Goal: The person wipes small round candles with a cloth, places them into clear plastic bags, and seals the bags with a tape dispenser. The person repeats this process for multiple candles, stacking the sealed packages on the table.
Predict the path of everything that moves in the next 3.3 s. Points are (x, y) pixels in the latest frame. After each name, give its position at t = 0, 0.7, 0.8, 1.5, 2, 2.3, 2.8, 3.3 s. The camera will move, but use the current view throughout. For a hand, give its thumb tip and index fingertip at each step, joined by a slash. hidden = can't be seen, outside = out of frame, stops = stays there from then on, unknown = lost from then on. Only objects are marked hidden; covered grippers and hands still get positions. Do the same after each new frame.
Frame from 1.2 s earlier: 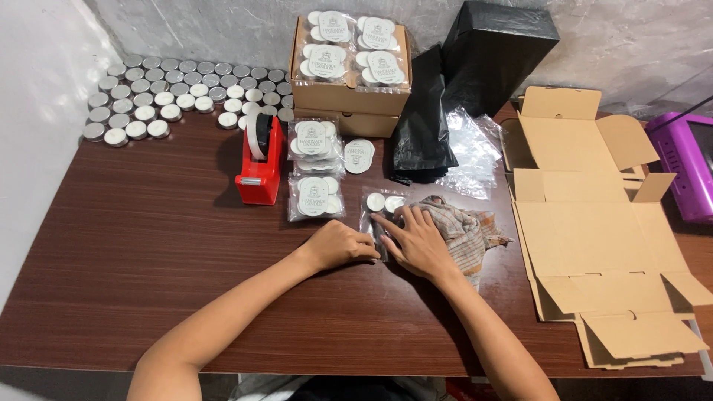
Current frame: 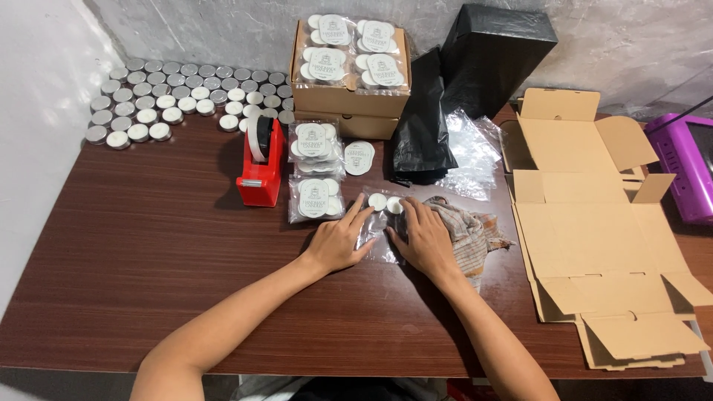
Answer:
small round white candle: (159, 131) (159, 131) (159, 131) (159, 131) (171, 146) (176, 147) (144, 142) (318, 205)
stained grey striped cloth: (468, 236) (468, 236) (468, 236) (468, 236) (468, 236) (468, 236) (461, 240) (450, 242)
left hand: (373, 241)/(373, 208) (384, 260)/(384, 243) (370, 260)/(374, 245) (184, 156)/(152, 136) (184, 153)/(164, 144) (189, 154)/(167, 140) (158, 142)/(140, 138) (337, 205)/(339, 186)
right hand: (389, 229)/(402, 202) (390, 230)/(384, 205) (390, 229)/(384, 204) (386, 228)/(382, 202) (388, 227)/(383, 202) (417, 223)/(408, 206) (427, 217)/(429, 204) (420, 215)/(420, 208)

